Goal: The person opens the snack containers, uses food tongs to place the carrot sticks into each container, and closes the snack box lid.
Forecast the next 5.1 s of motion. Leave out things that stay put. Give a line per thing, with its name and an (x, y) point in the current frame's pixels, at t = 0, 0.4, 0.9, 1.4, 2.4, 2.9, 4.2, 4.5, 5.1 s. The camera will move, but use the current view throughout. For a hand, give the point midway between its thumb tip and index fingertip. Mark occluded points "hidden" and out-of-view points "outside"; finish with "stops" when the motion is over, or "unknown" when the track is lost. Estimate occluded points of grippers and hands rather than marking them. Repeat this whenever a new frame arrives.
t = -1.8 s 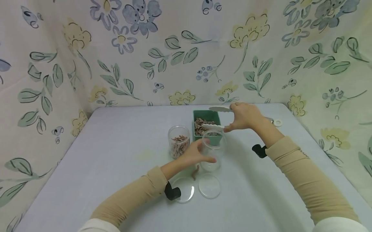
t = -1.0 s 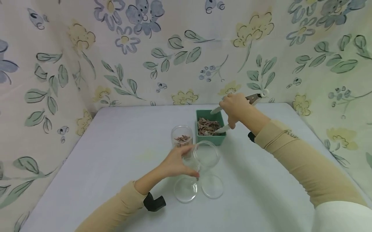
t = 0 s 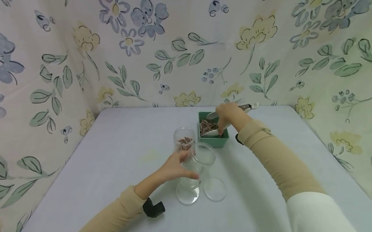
metal tongs with white tips: (231, 116) (231, 117) (231, 116) (229, 117) (234, 122) (244, 116) (253, 130) (251, 127) (249, 125)
clear plastic jar: (196, 164) (197, 166) (196, 166) (196, 166) (205, 161) (209, 156) (214, 152) (219, 151) (218, 151)
bunch of brownish carrot sticks: hidden hidden hidden hidden (208, 127) (212, 118) (218, 138) (219, 143) (210, 155)
left hand: (197, 164) (196, 169) (194, 169) (196, 169) (203, 162) (209, 156) (213, 151) (217, 152) (217, 152)
right hand: (220, 125) (220, 122) (222, 125) (221, 124) (224, 128) (227, 119) (238, 136) (234, 140) (238, 135)

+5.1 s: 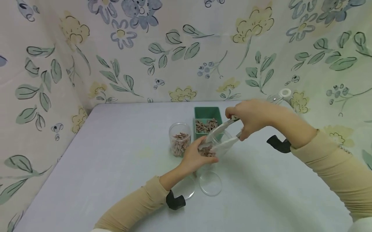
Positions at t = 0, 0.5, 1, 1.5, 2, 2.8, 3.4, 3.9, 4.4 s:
metal tongs with white tips: (245, 121) (258, 106) (225, 103) (223, 108) (226, 108) (232, 114) (237, 111) (252, 105) (252, 115)
clear plastic jar: (214, 147) (205, 153) (206, 153) (206, 154) (206, 155) (206, 155) (208, 153) (208, 148) (207, 148)
bunch of brownish carrot sticks: (206, 151) (199, 158) (199, 158) (199, 159) (200, 159) (200, 160) (203, 158) hidden hidden
bunch of brownish carrot sticks: hidden hidden hidden hidden hidden (209, 123) (208, 121) (213, 110) (213, 130)
left hand: (213, 148) (204, 155) (203, 156) (204, 156) (205, 157) (204, 158) (207, 155) (208, 148) (207, 146)
right hand: (234, 131) (241, 114) (219, 110) (217, 115) (220, 118) (221, 123) (224, 118) (237, 109) (237, 123)

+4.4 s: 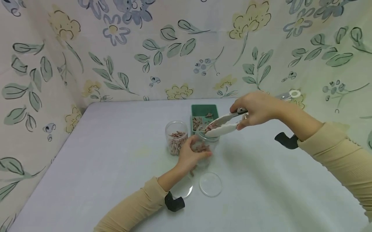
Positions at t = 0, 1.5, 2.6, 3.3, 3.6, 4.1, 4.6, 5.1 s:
metal tongs with white tips: (249, 113) (223, 106) (221, 114) (222, 115) (226, 112) (242, 104) (243, 119) (249, 117)
bunch of brownish carrot sticks: hidden hidden (198, 124) (197, 126) (200, 120) (205, 104) (204, 122) hidden
left hand: (204, 145) (204, 153) (203, 154) (203, 154) (204, 154) (206, 147) stops
right hand: (234, 121) (211, 113) (211, 120) (211, 125) (214, 121) (227, 107) (229, 123) (234, 121)

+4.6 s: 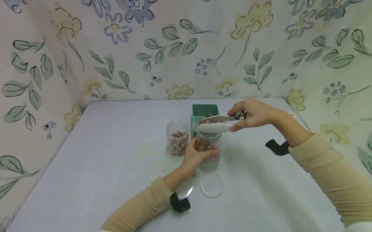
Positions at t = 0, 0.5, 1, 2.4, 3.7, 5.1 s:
metal tongs with white tips: (244, 120) (251, 118) (244, 105) (245, 108) (255, 119) (239, 139)
clear plastic jar: (208, 148) (208, 148) (209, 146) (207, 145) (213, 143) (213, 145)
right hand: (230, 124) (235, 122) (229, 112) (229, 114) (237, 132) (233, 130)

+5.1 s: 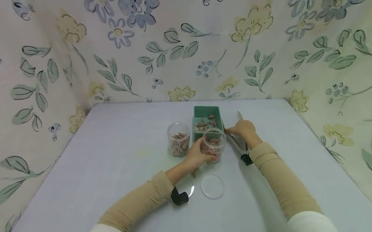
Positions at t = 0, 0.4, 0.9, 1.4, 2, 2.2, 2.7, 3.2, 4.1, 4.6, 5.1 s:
clear plastic jar: (179, 140) (179, 140) (179, 140) (179, 140) (179, 140) (179, 140) (177, 145) (184, 163) (188, 153) (196, 169) (190, 147)
clear round lid: (184, 189) (184, 189) (184, 189) (184, 189) (184, 189) (182, 189) (194, 165) (198, 153) (197, 142) (202, 152) (193, 130)
left hand: (211, 148) (212, 148) (210, 149) (181, 158) (176, 140) (179, 141) (178, 145) (189, 166) (190, 153) (195, 168) (193, 146)
right hand: (234, 131) (234, 130) (235, 130) (223, 122) (178, 189) (177, 192) (192, 165) (197, 152) (197, 141) (201, 148) (192, 128)

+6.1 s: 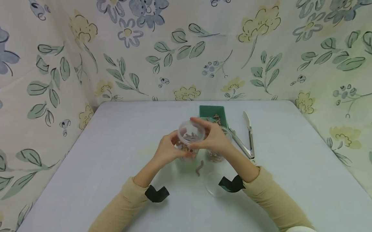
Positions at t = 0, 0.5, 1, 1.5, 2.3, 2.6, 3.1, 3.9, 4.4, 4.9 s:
clear plastic jar: (220, 144) (220, 144) (220, 144) (220, 144) (220, 144) (220, 144) (220, 144) (222, 144) (223, 149) (219, 165)
clear round lid: (191, 132) (182, 136) stops
clear round lid: (216, 185) (216, 185) (216, 185) (216, 185) (214, 175) (224, 149) (220, 135) (219, 135) (226, 137) (223, 156)
left hand: (191, 144) (184, 145) (184, 146) (183, 146) (183, 147) (183, 146) (183, 147) (183, 147) (175, 139) (205, 169)
right hand: (190, 132) (180, 136) (186, 135) (202, 175) (211, 173) (220, 148) (219, 135) (217, 136) (222, 141) (217, 161)

